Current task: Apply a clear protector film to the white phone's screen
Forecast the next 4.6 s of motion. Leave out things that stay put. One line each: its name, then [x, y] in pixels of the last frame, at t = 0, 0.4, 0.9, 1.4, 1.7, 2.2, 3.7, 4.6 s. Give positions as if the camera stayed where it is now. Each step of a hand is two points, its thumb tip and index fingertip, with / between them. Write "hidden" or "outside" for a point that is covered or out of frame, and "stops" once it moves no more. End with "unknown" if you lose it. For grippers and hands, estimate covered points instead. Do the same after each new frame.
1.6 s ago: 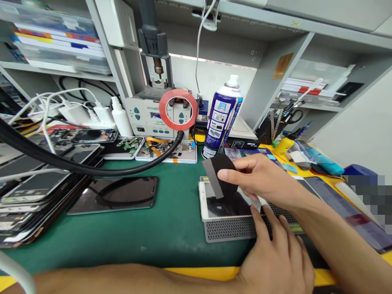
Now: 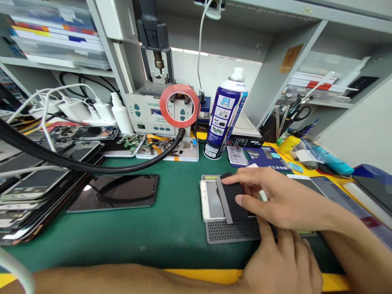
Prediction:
black squeegee with grey edge: [233, 198] [232, 199] [231, 199] [225, 199] [219, 199] [226, 188] [214, 200] [231, 193]
left hand: [317, 273]/[306, 240] [315, 273]/[305, 240] [310, 272]/[305, 241] [311, 271]/[306, 241] [313, 273]/[306, 244] [311, 264]/[308, 241] [308, 271]/[307, 249] [320, 275]/[309, 243]
right hand: [237, 197]/[222, 184] [234, 212]/[222, 175] [238, 224]/[223, 168] [229, 220]/[219, 173] [226, 222]/[213, 169] [229, 209]/[220, 161] [217, 219]/[209, 170] [232, 195]/[221, 169]

